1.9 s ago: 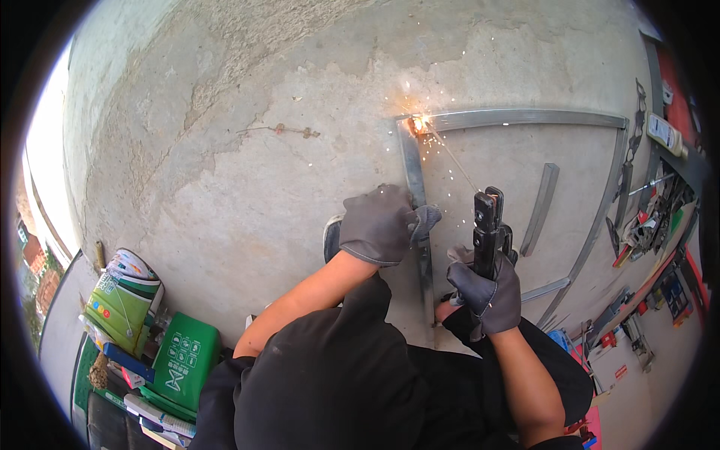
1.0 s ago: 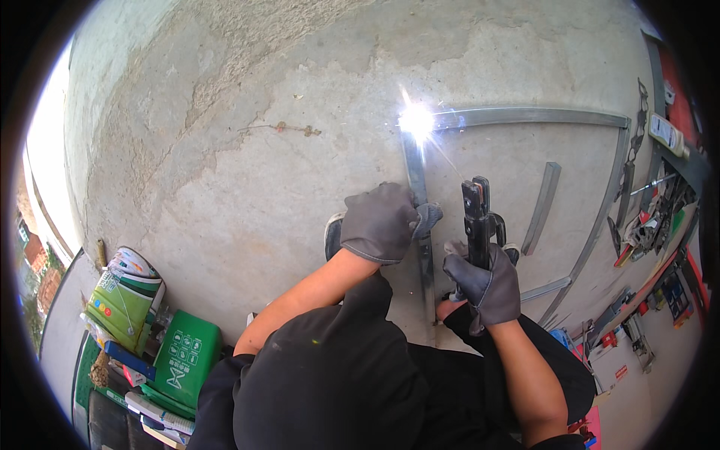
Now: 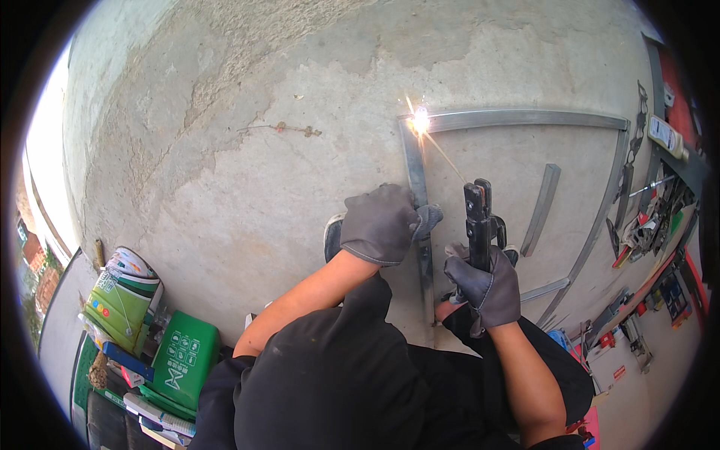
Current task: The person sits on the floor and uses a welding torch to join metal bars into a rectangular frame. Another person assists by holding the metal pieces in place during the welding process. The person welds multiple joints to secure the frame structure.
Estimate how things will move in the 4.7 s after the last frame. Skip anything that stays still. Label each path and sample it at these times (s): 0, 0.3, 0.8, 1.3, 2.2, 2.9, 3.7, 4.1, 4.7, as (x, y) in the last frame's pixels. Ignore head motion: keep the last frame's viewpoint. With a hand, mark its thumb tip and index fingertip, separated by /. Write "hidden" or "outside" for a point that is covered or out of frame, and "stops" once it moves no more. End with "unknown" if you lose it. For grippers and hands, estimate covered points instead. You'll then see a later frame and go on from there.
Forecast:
black welding electrode holder: (479, 225) (491, 231) (487, 227) (478, 222) (549, 244) (633, 283) (603, 247) (606, 247) (648, 219)
left hand: (439, 215)/(406, 211) (439, 219)/(408, 212) (438, 215)/(405, 211) (439, 216)/(407, 211) (438, 218)/(407, 214) (404, 229)/(372, 218) (548, 136)/(545, 93) (568, 129)/(554, 98) (613, 143)/(601, 104)
right hand: (450, 259)/(455, 255) (456, 263)/(460, 253) (455, 261)/(459, 255) (449, 256)/(454, 253) (503, 275)/(503, 269) (620, 303)/(604, 297) (599, 255)/(583, 242) (602, 254)/(587, 245) (640, 221)/(631, 220)

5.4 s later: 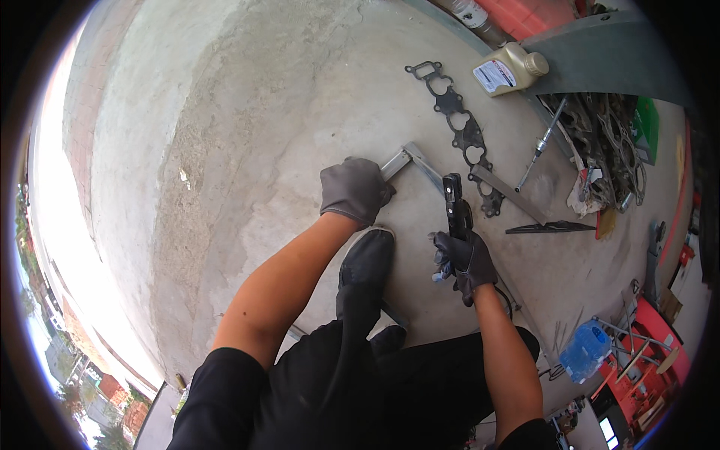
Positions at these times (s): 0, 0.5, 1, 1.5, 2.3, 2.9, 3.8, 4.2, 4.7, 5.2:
black welding electrode holder: (458, 214) (459, 216) (470, 223) (457, 217) (466, 219) (458, 219) (456, 216) (464, 218) (456, 214) (466, 216)
right hand: (434, 234)/(437, 243) (438, 236)/(441, 244) (445, 243)/(447, 251) (434, 236)/(437, 246) (439, 238)/(441, 246) (432, 238)/(436, 246) (432, 234)/(434, 244) (441, 238)/(435, 241) (431, 233)/(431, 240) (440, 235)/(434, 237)

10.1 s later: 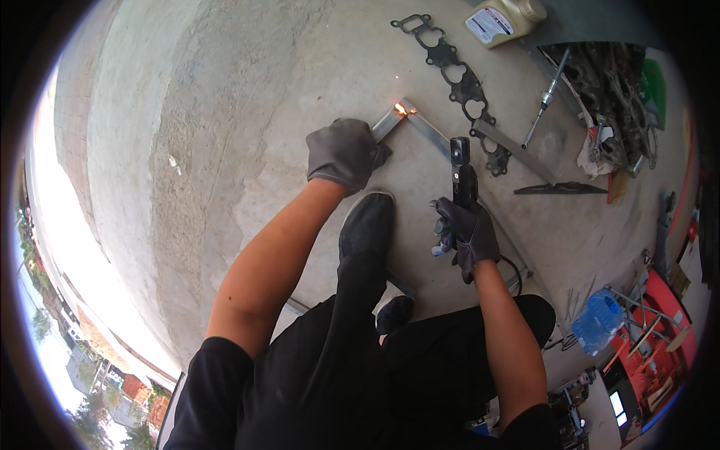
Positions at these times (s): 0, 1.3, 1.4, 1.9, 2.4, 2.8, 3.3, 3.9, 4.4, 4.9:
black welding electrode holder: (464, 180) (524, 220) (536, 228) (525, 246) (552, 258) (587, 319) (560, 405) outside outside (549, 342)
left hand: (382, 151)/(362, 150) (369, 162)/(349, 160) (370, 164)/(349, 162) (371, 167)/(344, 160) (327, 199)/(308, 204) (322, 212)/(296, 206) outside outside/(230, 444) (244, 447)/outside (439, 382)/(418, 369)
right hand: (438, 201)/(439, 212) (496, 239)/(483, 239) (504, 249)/(493, 251) (498, 271)/(475, 271) (527, 283)/(486, 278) (543, 341)/(509, 324) (529, 411)/(520, 411) outside outside (537, 353)/(526, 351)

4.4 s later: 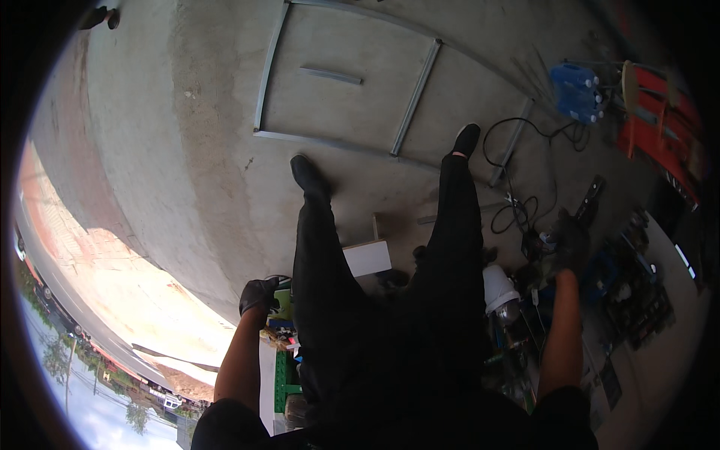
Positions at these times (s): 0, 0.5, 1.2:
black welding electrode holder: (586, 205) (499, 81) (463, 73)
left hand: (277, 281)/(276, 295) (414, 134)/(392, 133) (424, 82)/(412, 83)
right hand: (563, 214)/(560, 211) (493, 90)/(486, 96) (458, 83)/(450, 87)

